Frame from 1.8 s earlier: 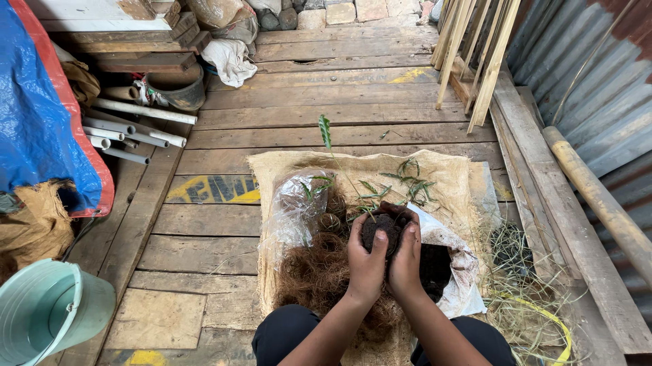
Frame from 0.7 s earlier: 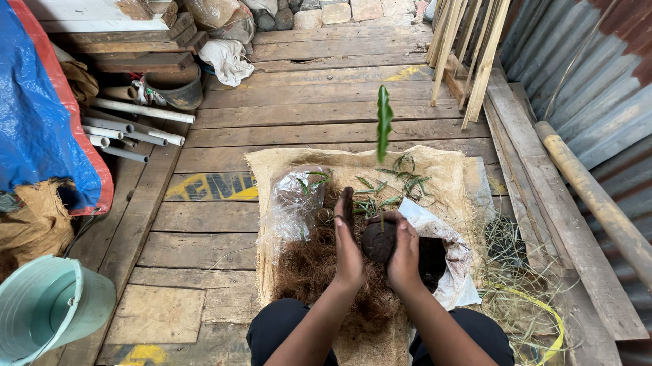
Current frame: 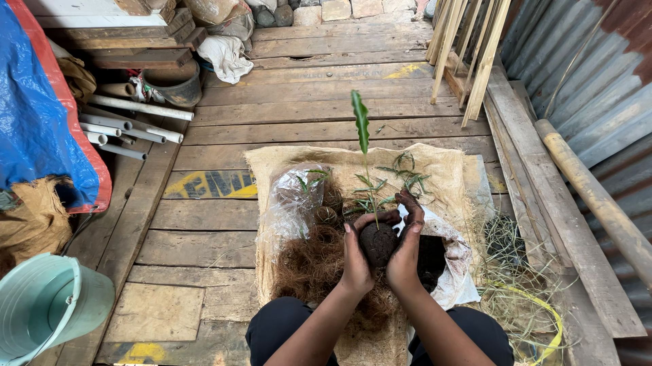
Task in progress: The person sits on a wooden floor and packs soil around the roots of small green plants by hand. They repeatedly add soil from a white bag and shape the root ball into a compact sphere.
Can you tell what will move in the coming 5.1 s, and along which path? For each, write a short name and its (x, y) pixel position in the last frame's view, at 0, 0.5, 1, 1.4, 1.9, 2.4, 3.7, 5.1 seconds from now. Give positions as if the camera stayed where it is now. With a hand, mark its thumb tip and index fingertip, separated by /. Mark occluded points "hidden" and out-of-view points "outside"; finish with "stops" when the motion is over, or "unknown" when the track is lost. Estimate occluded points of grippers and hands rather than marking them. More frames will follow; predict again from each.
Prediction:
soil ball with green seedling: (378, 243) (376, 244) (385, 251) (382, 251) (354, 233) (335, 226) (326, 223) (336, 225)
left hand: (346, 224)/(382, 217) (346, 221)/(374, 218) (352, 235)/(381, 228) (347, 232)/(379, 227) (314, 221)/(347, 211) (300, 219)/(323, 207) (294, 219)/(314, 205) (310, 212)/(329, 205)
right hand: (419, 226)/(402, 200) (432, 228)/(407, 196) (444, 227)/(417, 200) (440, 228)/(405, 197) (388, 222)/(378, 213) (357, 251)/(358, 222) (346, 265)/(345, 232) (348, 260)/(349, 233)

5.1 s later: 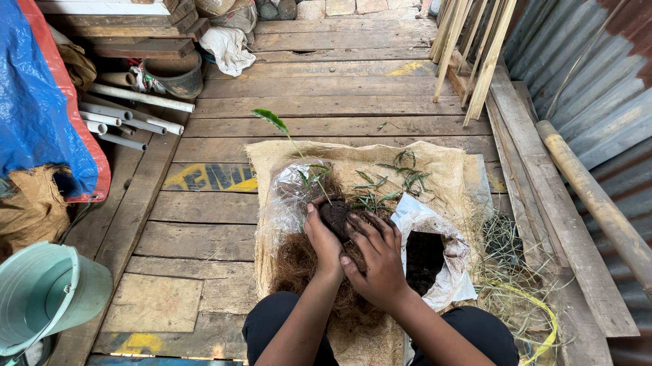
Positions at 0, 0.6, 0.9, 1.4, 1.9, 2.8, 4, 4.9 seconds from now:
soil ball with green seedling: (336, 219) (346, 217) (351, 221) (348, 220) (355, 223) (348, 225) (352, 224) (341, 221)
left hand: (310, 205)/(329, 199) (322, 205)/(342, 201) (329, 206)/(348, 203) (324, 205)/(344, 202) (332, 207)/(350, 207) (323, 203)/(341, 203) (333, 202)/(352, 209) (315, 201)/(334, 204)
right hand: (348, 254)/(350, 227) (354, 242)/(356, 229) (362, 238)/(367, 232) (357, 242)/(359, 233) (357, 238)/(384, 202) (361, 239)/(363, 223) (358, 246)/(355, 227) (347, 251)/(346, 230)

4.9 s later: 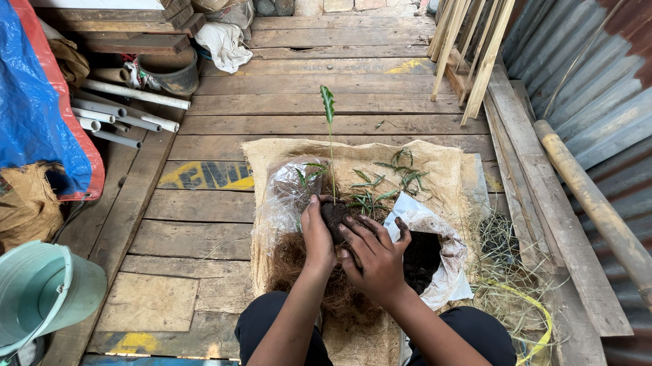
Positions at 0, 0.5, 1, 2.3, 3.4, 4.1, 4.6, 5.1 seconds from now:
soil ball with green seedling: (338, 219) (344, 221) (350, 222) (394, 214) (376, 230) (342, 213) (363, 218) (383, 237)
left hand: (312, 198)/(332, 202) (322, 201)/(340, 205) (337, 204)/(352, 208) (369, 252)/(376, 198) (351, 218)/(375, 206) (317, 203)/(336, 195) (349, 206)/(353, 197) (377, 225)/(380, 216)
right hand: (345, 249)/(344, 228) (348, 244)/(349, 233) (357, 238)/(362, 229) (404, 207)/(407, 196) (392, 226)/(390, 198) (393, 217)/(389, 204) (378, 227)/(380, 203) (422, 211)/(412, 192)

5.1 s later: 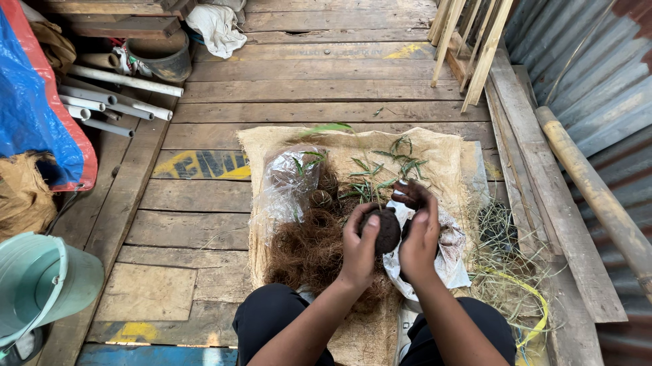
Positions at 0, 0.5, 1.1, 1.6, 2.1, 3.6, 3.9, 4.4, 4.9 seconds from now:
soil ball with green seedling: (381, 230) (363, 216) (369, 223) (367, 224) (370, 222) (361, 221) (365, 224) (369, 225) (359, 216)
left hand: (376, 218)/(378, 208) (350, 200)/(353, 192) (379, 220)/(375, 208) (380, 220)/(375, 208) (353, 206)/(370, 205) (347, 200)/(359, 201) (356, 207)/(365, 209) (360, 211)/(369, 209) (344, 200)/(354, 195)
right hand: (422, 203)/(411, 184) (382, 216)/(382, 187) (399, 226)/(386, 190) (395, 228)/(383, 189) (377, 223)/(382, 190) (352, 234)/(363, 197) (352, 248)/(377, 182) (355, 253)/(381, 181) (350, 237)/(375, 193)

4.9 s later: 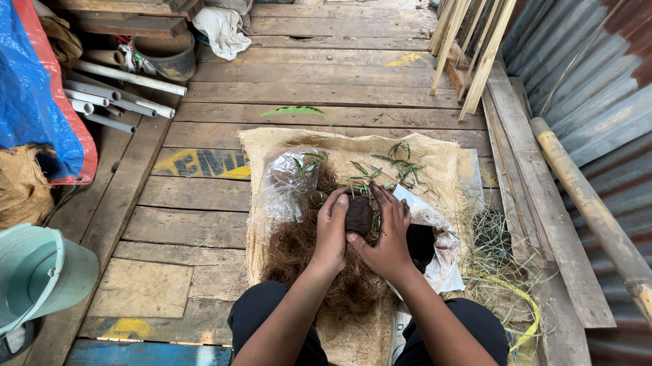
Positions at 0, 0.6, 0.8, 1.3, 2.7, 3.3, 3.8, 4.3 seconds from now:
soil ball with green seedling: (358, 215) (366, 217) (363, 214) (362, 216) (368, 227) (364, 231) (361, 232) (372, 230)
left hand: (344, 198)/(353, 194) (352, 204)/(360, 201) (349, 203)/(355, 198) (347, 202)/(356, 199) (346, 217)/(358, 190) (318, 214)/(339, 182) (314, 213)/(348, 184) (335, 233)/(361, 189)
right hand: (349, 234)/(374, 192) (355, 229)/(381, 187) (356, 229)/(382, 186) (355, 232)/(375, 188) (393, 218)/(377, 190) (369, 214)/(368, 205) (369, 215)/(362, 202) (388, 204)/(372, 188)

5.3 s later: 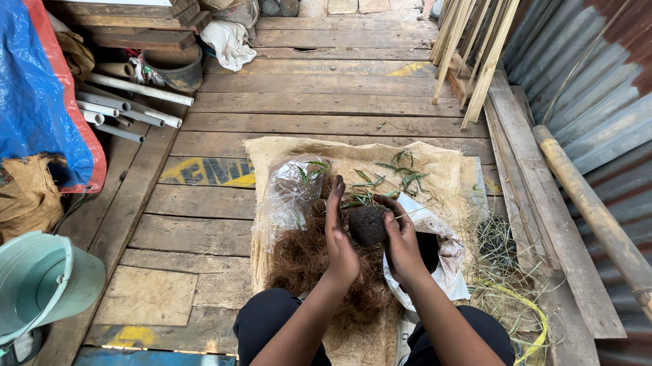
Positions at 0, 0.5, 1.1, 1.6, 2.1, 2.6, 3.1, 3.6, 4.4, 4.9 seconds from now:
soil ball with green seedling: (368, 225) (371, 234) (376, 237) (400, 238) (386, 240) (395, 245) (392, 244) stops
left hand: (337, 231)/(338, 185) (340, 234)/(359, 193) (354, 235)/(364, 194) (402, 240)/(397, 215) (391, 234)/(391, 223) (389, 236)/(397, 230) (394, 239)/(396, 235) stops
right hand: (389, 214)/(379, 203) (391, 216)/(377, 205) (397, 220)/(377, 205) (464, 218)/(435, 182) (433, 226)/(415, 190) (446, 221)/(421, 190) (441, 221)/(415, 191) (443, 221)/(415, 190) (439, 227)/(411, 192) (441, 226)/(413, 190)

